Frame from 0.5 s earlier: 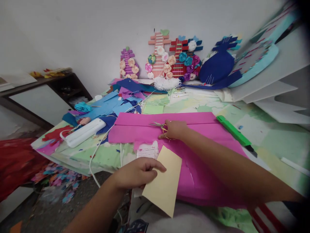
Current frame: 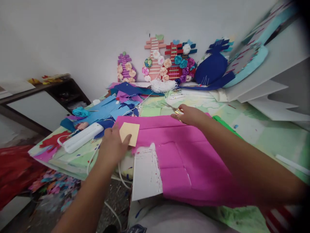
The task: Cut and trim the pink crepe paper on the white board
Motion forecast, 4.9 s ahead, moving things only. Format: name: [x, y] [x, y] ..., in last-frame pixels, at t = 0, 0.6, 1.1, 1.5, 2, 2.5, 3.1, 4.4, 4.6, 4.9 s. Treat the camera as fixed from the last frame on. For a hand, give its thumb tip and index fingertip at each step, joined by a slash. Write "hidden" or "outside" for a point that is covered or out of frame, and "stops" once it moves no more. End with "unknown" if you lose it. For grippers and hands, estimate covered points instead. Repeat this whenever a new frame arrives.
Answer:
gold-handled scissors: [175, 111] [187, 126] [187, 129] [188, 128] [188, 128] [188, 128] [190, 128] [189, 131] [200, 132] [228, 137]
pale yellow card: [129, 134] [133, 127] [132, 135] stops
left hand: [133, 136]/[125, 127] [136, 138]/[138, 132] [158, 145]/[158, 145] [160, 143]/[159, 146] [158, 141]/[156, 146] [158, 142]/[156, 146] [135, 160]/[133, 161] outside/[257, 210] [228, 178]/[218, 184] [215, 163]/[215, 158]
right hand: [171, 116]/[178, 112] [187, 131]/[190, 126] [187, 133]/[189, 127] [187, 133]/[189, 127] [187, 133]/[189, 128] [187, 133]/[189, 128] [188, 133]/[190, 128] [183, 148]/[191, 126] unknown

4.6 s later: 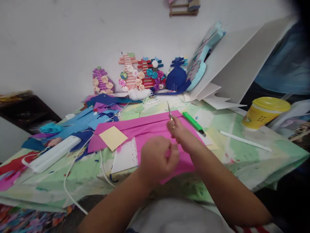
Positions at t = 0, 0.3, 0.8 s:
gold-handled scissors: [163, 121] [174, 118] [174, 118]
left hand: [175, 142]/[173, 150] [170, 137]/[171, 134] [164, 127]/[162, 123]

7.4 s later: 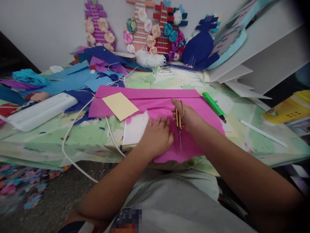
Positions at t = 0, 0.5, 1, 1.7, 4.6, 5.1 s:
gold-handled scissors: [179, 125] [178, 126] [185, 122] [180, 117] hidden [178, 131]
left hand: [172, 133]/[171, 120] [171, 132]/[170, 121] [171, 132]/[169, 121] [174, 139]/[173, 126] [172, 139]/[172, 130] [171, 139]/[171, 130]
right hand: [171, 99]/[171, 110] [170, 104]/[171, 113] [186, 95]/[182, 106] [176, 90]/[176, 101] unknown

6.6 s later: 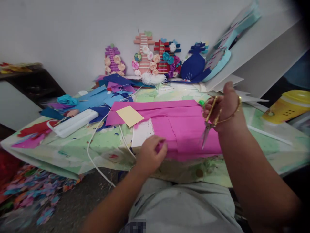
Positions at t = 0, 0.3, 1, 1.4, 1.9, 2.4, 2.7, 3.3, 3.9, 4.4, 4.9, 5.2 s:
gold-handled scissors: [211, 122] [198, 117] [187, 107] [164, 112] [163, 100] [166, 102] [169, 100] stops
pink crepe paper sheet: [174, 127] [174, 127] [179, 121] [180, 125] [176, 122] [176, 122] [176, 122] [176, 122] [176, 122] [176, 122] [178, 120] [181, 116]
left hand: [165, 143]/[167, 142] [174, 158]/[173, 159] [166, 135]/[175, 131] [171, 145]/[175, 140] [170, 126]/[167, 123] [175, 134]/[169, 125] [175, 132]/[170, 124] [176, 137]/[170, 126] [175, 137]/[170, 127] [180, 145]/[174, 132] [169, 134]/[172, 136] [162, 112]/[162, 118]
right hand: [226, 81]/[212, 102] [188, 113]/[198, 112] [181, 106]/[188, 107] [159, 112]/[164, 109] [164, 104]/[160, 99] [167, 106]/[171, 106] [148, 114]/[147, 107] [147, 113]/[146, 107] [147, 111]/[146, 107] [147, 107]/[146, 105] [169, 105]/[164, 102] [178, 106]/[172, 102]

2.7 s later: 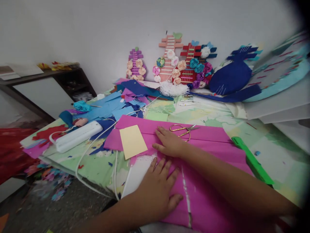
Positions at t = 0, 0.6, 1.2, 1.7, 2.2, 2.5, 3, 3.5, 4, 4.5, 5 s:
gold-handled scissors: [185, 131] [185, 131] [185, 131] [185, 131] [185, 131] [185, 131] [179, 130] [194, 132] [199, 138] [206, 132] [214, 155]
pink crepe paper sheet: [190, 168] [190, 168] [190, 168] [190, 168] [193, 173] [198, 171] [194, 157] [197, 163] stops
left hand: [184, 196]/[180, 170] [183, 202]/[180, 171] [183, 203]/[179, 173] [188, 230]/[183, 188] [172, 207]/[177, 207] [168, 168]/[166, 172] [165, 114]/[163, 113] [175, 127]/[170, 121] [175, 140]/[170, 136] [173, 142]/[171, 140] [174, 148]/[174, 144]
right hand: [153, 146]/[156, 131] [153, 140]/[156, 128] [154, 138]/[156, 128] [154, 133]/[155, 126] [184, 146]/[178, 135] [197, 146]/[190, 135] [180, 133]/[178, 130] [193, 136]/[197, 136] [199, 143]/[208, 147] [204, 140]/[212, 138] [207, 162]/[220, 159]

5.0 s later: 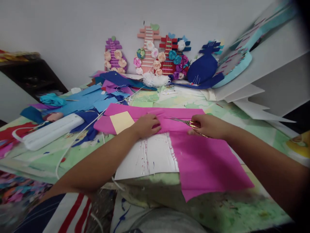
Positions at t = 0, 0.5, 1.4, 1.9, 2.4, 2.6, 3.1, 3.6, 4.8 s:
gold-handled scissors: [191, 124] [189, 128] [183, 128] [182, 128] [182, 127] [182, 126] [183, 128] [174, 128] [167, 129]
left hand: [160, 129]/[160, 127] [160, 129]/[160, 127] [160, 128]/[161, 125] [159, 125]/[161, 125] [158, 124]/[159, 125] stops
right hand: [187, 132]/[197, 129] [187, 134]/[197, 133] [187, 134]/[193, 128] [187, 135]/[194, 129] [187, 133]/[193, 129] [186, 133]/[192, 130] [186, 134]/[192, 132] [176, 135]/[183, 133] [168, 136]/[176, 133]

